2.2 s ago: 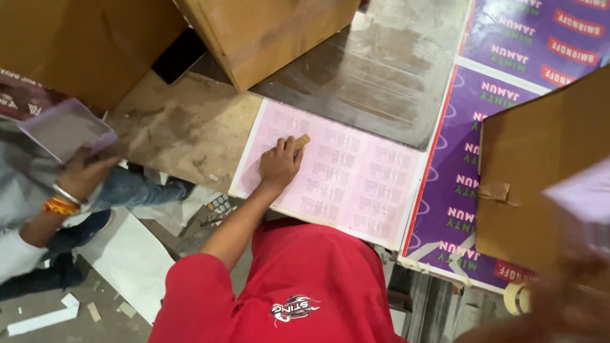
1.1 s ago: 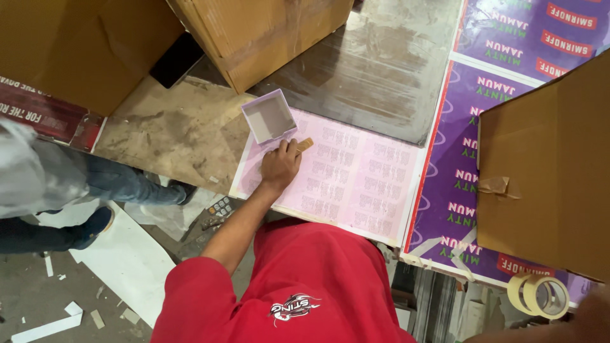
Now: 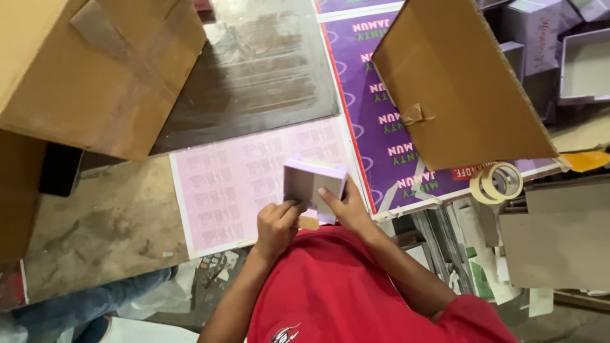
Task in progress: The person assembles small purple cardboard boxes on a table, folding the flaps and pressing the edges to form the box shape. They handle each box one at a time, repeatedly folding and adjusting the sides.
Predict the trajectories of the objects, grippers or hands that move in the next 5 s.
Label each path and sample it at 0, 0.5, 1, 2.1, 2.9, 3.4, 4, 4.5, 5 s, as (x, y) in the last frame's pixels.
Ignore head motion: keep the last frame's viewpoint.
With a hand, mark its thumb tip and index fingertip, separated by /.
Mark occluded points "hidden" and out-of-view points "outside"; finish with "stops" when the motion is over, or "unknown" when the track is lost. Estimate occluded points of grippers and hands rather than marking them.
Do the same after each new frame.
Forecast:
flat wooden stick: (306, 223) (300, 219) (307, 215) (307, 202) (287, 186) (284, 190) (294, 180) (319, 188) (315, 184)
small purple cardboard box: (314, 188) (310, 185) (313, 185) (302, 174) (314, 188) (302, 181) (316, 161) stops
left hand: (297, 210)/(302, 206) (289, 213)/(296, 210) (296, 210)/(298, 209) (307, 204)/(303, 206) (289, 196)/(287, 187) (280, 201)/(279, 196) (284, 190)/(286, 183) (308, 195)/(308, 189) (305, 190)/(305, 181)
right hand: (322, 190)/(328, 169) (320, 183)/(318, 179) (324, 181)/(324, 180) (314, 184)/(321, 170) (306, 180)/(325, 169) (290, 171)/(299, 149) (302, 157)/(295, 139) stops

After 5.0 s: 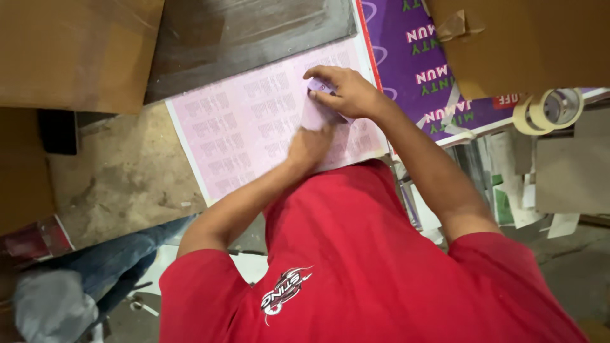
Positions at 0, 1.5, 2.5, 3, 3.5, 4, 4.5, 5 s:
flat wooden stick: (331, 124) (329, 132) (295, 87) (302, 87) (275, 69) (303, 86) (249, 83) (258, 107)
small purple cardboard box: (326, 101) (333, 98) (313, 109) (314, 105) (308, 100) (307, 97) (314, 97) hidden
left hand: (319, 131)/(319, 120) (321, 147)/(324, 129) (288, 101)/(288, 82) (297, 110)/(310, 87) (266, 81)/(269, 66) (295, 105)/(305, 82) (242, 98)/(244, 78) (250, 119)/(246, 109)
right hand: (312, 94)/(306, 75) (331, 139)/(341, 126) (331, 124)/(325, 123) (328, 122)/(323, 121) (326, 121)/(321, 118) (323, 117)/(318, 118) (335, 120)/(329, 116) outside

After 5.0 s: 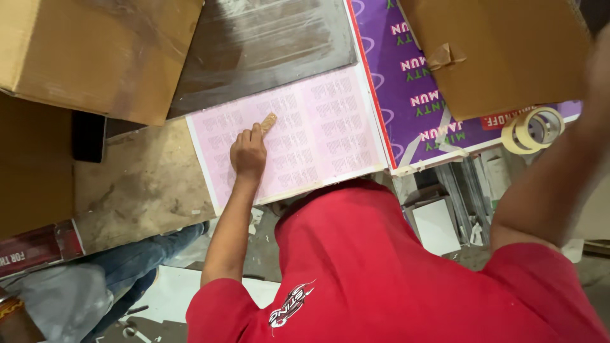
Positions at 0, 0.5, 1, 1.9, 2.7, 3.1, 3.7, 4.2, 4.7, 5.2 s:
flat wooden stick: (267, 124) (274, 127) (283, 128) (248, 131) (309, 153) (289, 142) (312, 138) hidden hidden hidden
small purple cardboard box: hidden (101, 229) (101, 229) (223, 123) (304, 138) (303, 122) (305, 119) stops
left hand: (259, 135)/(256, 125) (269, 133)/(262, 128) (279, 135)/(272, 130) (244, 148)/(234, 135) (293, 152)/(295, 144) (286, 146)/(279, 146) (309, 142)/(306, 139) (305, 140)/(305, 134) (304, 134)/(303, 130) (297, 127)/(296, 121)
right hand: (580, 34)/(574, 25) (376, 125)/(377, 107) (346, 177)/(369, 131) (343, 168)/(353, 114) (333, 132)/(315, 90) (316, 125)/(307, 92) (313, 121)/(302, 93) stops

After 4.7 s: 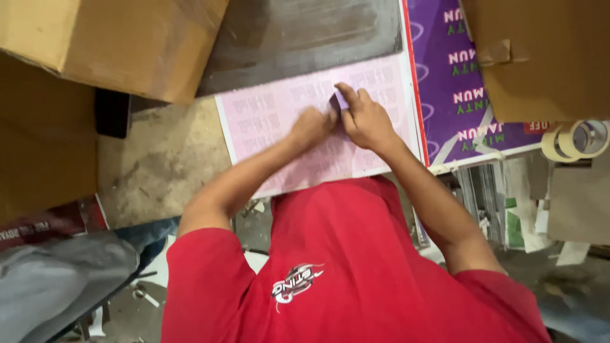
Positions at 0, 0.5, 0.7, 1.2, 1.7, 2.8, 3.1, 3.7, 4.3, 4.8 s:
flat wooden stick: hidden hidden hidden (319, 103) (345, 89) (342, 84) (358, 128) (345, 97) (284, 93) (271, 110)
small purple cardboard box: (341, 109) (340, 109) (341, 111) (371, 107) (368, 106) (351, 116) (346, 114) (348, 117) (346, 119) (605, 54)
left hand: (330, 123)/(330, 118) (323, 114)/(323, 108) (332, 142)/(334, 134) (318, 107)/(317, 95) (339, 95)/(347, 81) (334, 89)/(338, 74) (346, 133)/(359, 119) (339, 113)/(352, 100) (284, 96)/(289, 88) (268, 116)/(265, 108)
right hand: (345, 112)/(339, 82) (344, 117)/(336, 86) (345, 115)/(338, 84) (361, 136)/(372, 101) (349, 139)/(361, 128) (363, 136)/(357, 138) (360, 137)/(354, 133) (357, 135)/(352, 134) (358, 140)/(359, 138) outside

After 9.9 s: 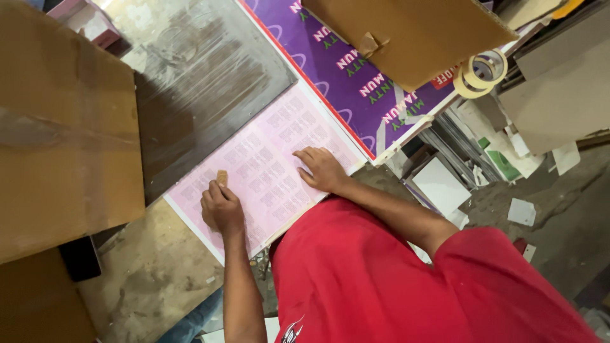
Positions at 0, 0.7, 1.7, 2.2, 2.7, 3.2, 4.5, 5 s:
flat wooden stick: (222, 178) (224, 178) (236, 177) (247, 172) (274, 177) (281, 172) (269, 171) (269, 165)
left hand: (221, 185)/(216, 182) (224, 185)/(216, 181) (244, 179)/(225, 175) (251, 176)/(241, 175) (269, 187)/(266, 180) (279, 184)/(273, 175) (282, 187)/(271, 182) (281, 178)/(274, 178)
right hand: (299, 170)/(294, 154) (302, 168)/(297, 153) (308, 162)/(305, 152) (315, 155)/(310, 142) (317, 153)/(316, 133) (314, 155)/(310, 137) (316, 166)/(310, 163) (317, 166)/(314, 164)

